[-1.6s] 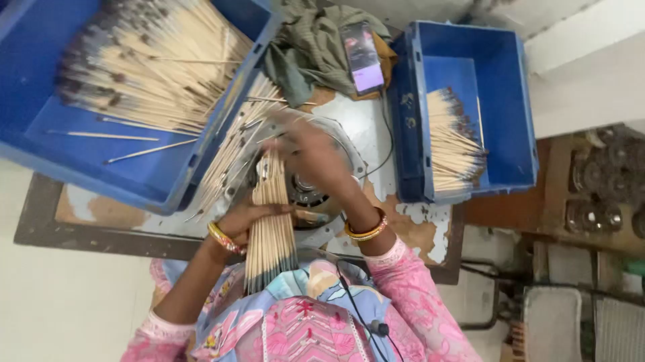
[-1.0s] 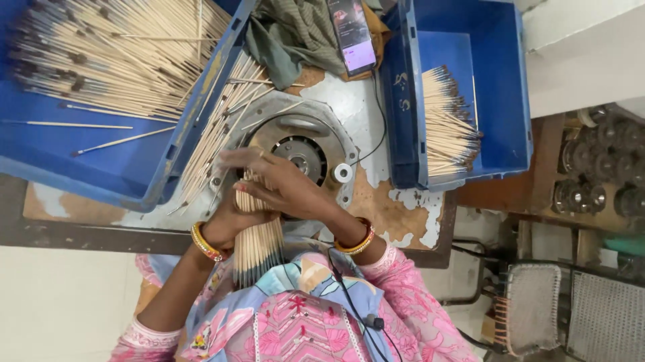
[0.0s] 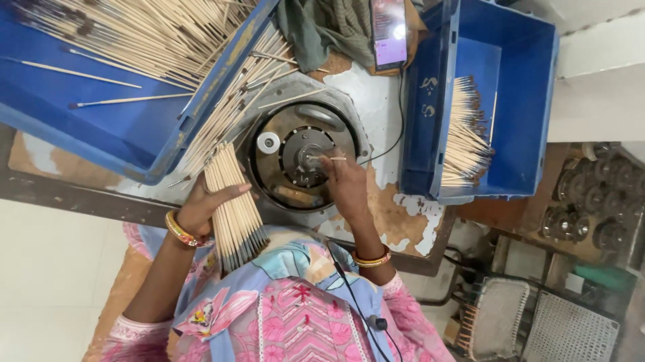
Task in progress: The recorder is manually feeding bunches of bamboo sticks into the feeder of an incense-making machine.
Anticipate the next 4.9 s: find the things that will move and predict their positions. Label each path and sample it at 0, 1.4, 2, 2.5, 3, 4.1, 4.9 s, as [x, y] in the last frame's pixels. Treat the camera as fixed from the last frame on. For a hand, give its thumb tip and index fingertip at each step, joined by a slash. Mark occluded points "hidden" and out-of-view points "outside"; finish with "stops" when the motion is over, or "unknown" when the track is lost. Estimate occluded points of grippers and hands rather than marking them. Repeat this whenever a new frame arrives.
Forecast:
large bundle of brush-tipped wooden sticks: [233, 206] [248, 198] [262, 200] [235, 206] [243, 192] [233, 209] [237, 205]
small bunch of brush-tipped wooden sticks: [326, 158] [346, 156] [285, 186] [308, 156] [337, 153] [307, 155] [308, 158]
left hand: [241, 186]/[238, 169] [272, 192]/[267, 168] [284, 207]/[285, 166] [245, 187]/[238, 163] [266, 187]/[257, 166] [241, 192]/[236, 172] [249, 189]/[241, 168]
right hand: [323, 157]/[324, 156] [348, 169]/[340, 158] [297, 195]/[302, 181] [323, 162]/[321, 147] [341, 168]/[340, 160] [323, 165]/[320, 150] [323, 165]/[317, 154]

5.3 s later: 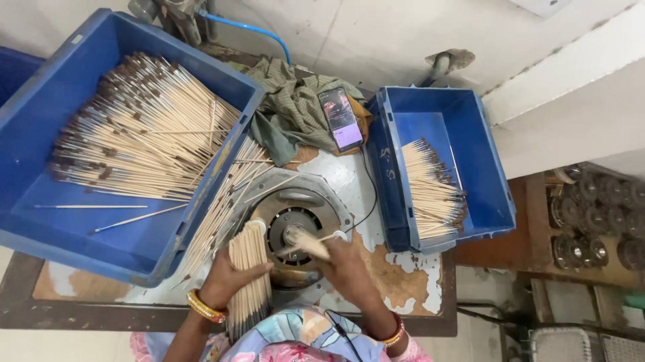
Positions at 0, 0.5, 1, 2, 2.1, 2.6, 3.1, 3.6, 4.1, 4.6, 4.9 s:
large bundle of brush-tipped wooden sticks: [249, 279] [244, 289] [243, 284] [233, 289] [233, 288] [246, 287] [251, 284] [239, 288] [245, 282] [248, 290] [249, 282]
small bunch of brush-tipped wooden sticks: [310, 244] [309, 243] [297, 229] [293, 230] [297, 231] [298, 232] [271, 268] [299, 228] [346, 230] [308, 240] [335, 232]
left hand: [272, 273]/[267, 246] [260, 275]/[253, 253] [256, 271]/[245, 250] [246, 282]/[240, 263] [244, 280]/[237, 260] [257, 263]/[251, 251] [269, 275]/[266, 257] [249, 272]/[246, 259] [268, 277]/[257, 252] [264, 281]/[257, 259] [266, 270]/[249, 245]
right hand: [313, 264]/[305, 248] [305, 250]/[298, 237] [314, 237]/[308, 219] [309, 238]/[305, 225] [308, 238]/[303, 231] [325, 245]/[318, 224] [285, 271]/[285, 253] [314, 238]/[310, 226] [317, 248]/[315, 241] [309, 248]/[298, 238] [331, 244]/[328, 232]

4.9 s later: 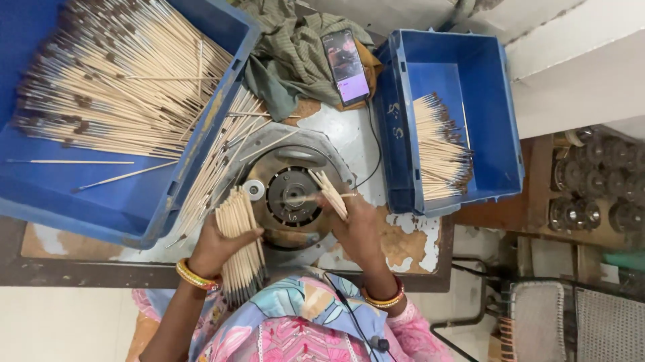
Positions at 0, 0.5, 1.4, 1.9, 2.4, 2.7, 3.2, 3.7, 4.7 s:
large bundle of brush-tipped wooden sticks: [240, 244] [231, 256] [241, 249] [223, 258] [237, 255] [228, 259] [240, 256] [230, 261] [249, 263]
small bunch of brush-tipped wooden sticks: [332, 196] [299, 206] [266, 234] [290, 204] [340, 207] [290, 204] [337, 212] [306, 212] [310, 212]
left hand: [258, 232]/[239, 206] [247, 245]/[243, 227] [262, 250]/[259, 221] [234, 246]/[231, 229] [259, 249]/[257, 225] [240, 248]/[239, 230] [261, 250]/[259, 228] [248, 253]/[244, 232] [267, 257]/[265, 239]
right hand: [328, 209]/[325, 196] [293, 214]/[289, 199] [275, 249]/[275, 233] [306, 213]/[303, 190] [318, 210]/[324, 205] [305, 210]/[302, 199] [318, 219]/[318, 209] [298, 218]/[296, 210] [293, 225]/[296, 227]

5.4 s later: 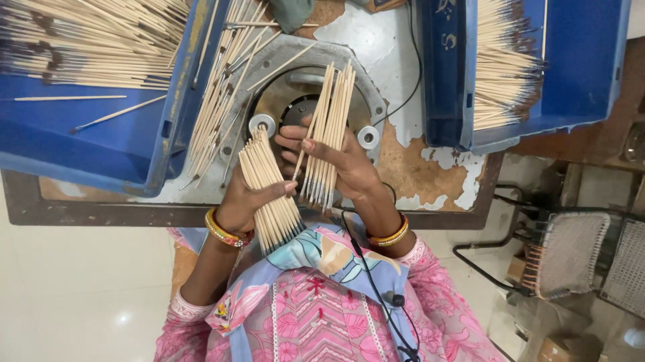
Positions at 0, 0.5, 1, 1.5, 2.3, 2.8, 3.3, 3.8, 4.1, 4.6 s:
large bundle of brush-tipped wooden sticks: [269, 191] [274, 194] [223, 202] [204, 199] [230, 196] [236, 189] [240, 195] [253, 177] [236, 188] [255, 176]
small bunch of brush-tipped wooden sticks: [328, 136] [329, 135] [428, 50] [489, 95] hidden hidden hidden hidden hidden hidden
small bunch of brush-tipped wooden sticks: hidden hidden hidden hidden [378, 133] [335, 115] [319, 114] [277, 165] [313, 119] [287, 168]
left hand: [289, 185]/[283, 157] [296, 190]/[288, 161] [236, 191]/[230, 163] [205, 185]/[209, 179] [231, 165]/[226, 150] [248, 183]/[245, 166] [250, 175]/[250, 158] [272, 186]/[268, 153] [249, 170]/[252, 157] [275, 187]/[271, 152]
right hand: [308, 144]/[304, 121] [304, 144]/[308, 122] [401, 56]/[399, 42] [475, 109]/[476, 94] [392, 119]/[381, 125] [313, 116]/[306, 113] [328, 128]/[328, 111] [292, 175]/[295, 165] [328, 132]/[324, 122] [305, 177]/[297, 163]

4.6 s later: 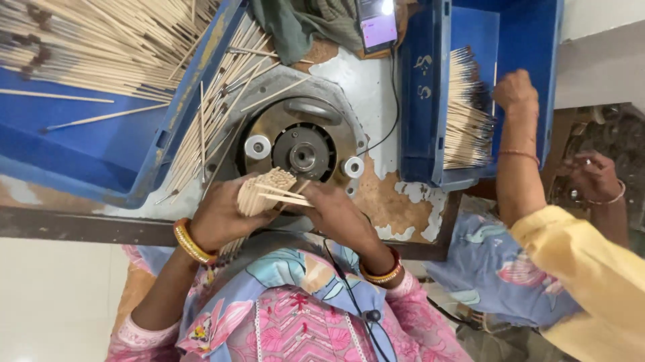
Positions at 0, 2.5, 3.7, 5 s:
large bundle of brush-tipped wooden sticks: [254, 201] [195, 208] [231, 213] [243, 214]
small bunch of brush-tipped wooden sticks: [285, 196] [297, 182] [311, 158] [311, 152]
left hand: [272, 213]/[272, 180] [220, 214]/[213, 193] [247, 205]/[243, 187] [253, 193]/[252, 181]
right hand: [301, 206]/[295, 192] [308, 201]/[310, 174] [321, 165]/[315, 150] [340, 169]/[336, 145]

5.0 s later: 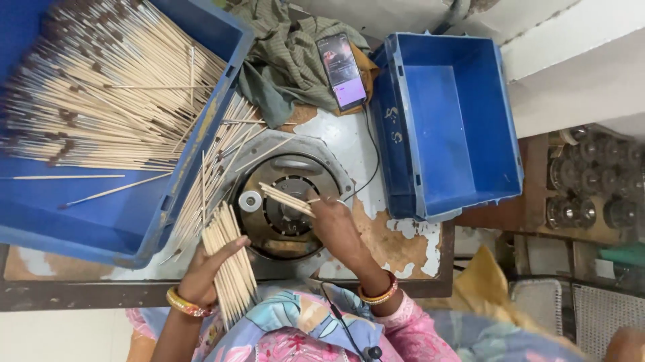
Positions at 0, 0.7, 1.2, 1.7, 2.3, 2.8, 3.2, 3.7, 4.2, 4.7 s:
large bundle of brush-tipped wooden sticks: [232, 264] [238, 251] [240, 251] [225, 268] [233, 263] [242, 253] [218, 268] [236, 264] [220, 269] [233, 269]
small bunch of brush-tipped wooden sticks: [290, 200] [296, 195] [264, 236] [287, 204] [291, 203] [259, 248] [283, 208] [299, 229] [290, 206] [290, 210]
left hand: [240, 244]/[239, 233] [254, 241]/[251, 233] [260, 259]/[258, 232] [234, 257]/[231, 243] [242, 245]/[239, 231] [264, 262]/[263, 236] [234, 258]/[229, 245] [257, 253]/[250, 230] [236, 259]/[232, 244] [239, 252]/[238, 242]
right hand: [319, 212]/[312, 191] [321, 219]/[317, 210] [287, 240]/[284, 223] [306, 213]/[302, 202] [313, 214]/[309, 197] [286, 248]/[284, 234] [309, 220]/[300, 198] [295, 246]/[299, 230] [299, 219]/[294, 200] [320, 217]/[309, 200]

